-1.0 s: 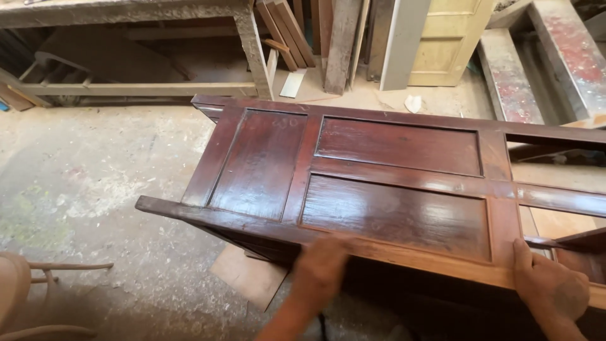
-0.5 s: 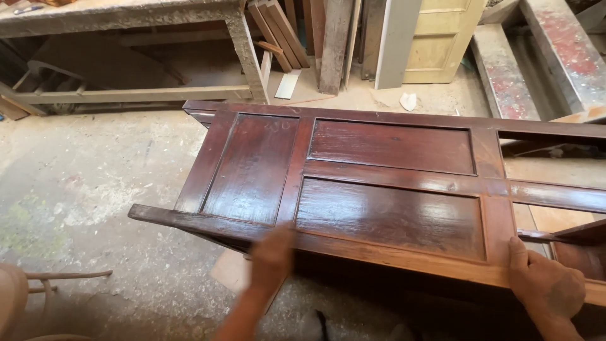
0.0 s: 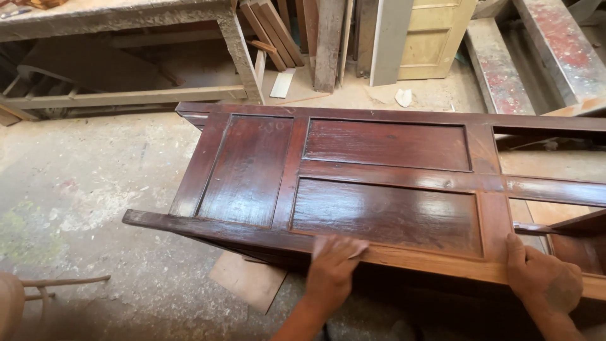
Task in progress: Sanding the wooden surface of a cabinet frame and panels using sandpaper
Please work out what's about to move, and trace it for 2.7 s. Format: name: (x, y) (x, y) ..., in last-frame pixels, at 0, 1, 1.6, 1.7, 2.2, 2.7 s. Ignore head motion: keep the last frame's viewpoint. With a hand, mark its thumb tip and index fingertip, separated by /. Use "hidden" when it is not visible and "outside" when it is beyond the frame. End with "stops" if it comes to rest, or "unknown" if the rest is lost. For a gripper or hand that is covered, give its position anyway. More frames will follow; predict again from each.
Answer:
folded piece of sandpaper: (333, 246) (280, 238) (275, 243) (275, 241) (386, 255) (380, 260)
left hand: (338, 261)/(359, 246) (300, 248)/(315, 237) (294, 252)/(302, 241) (294, 251)/(303, 241) (398, 270)/(413, 261) (390, 276)/(402, 273)

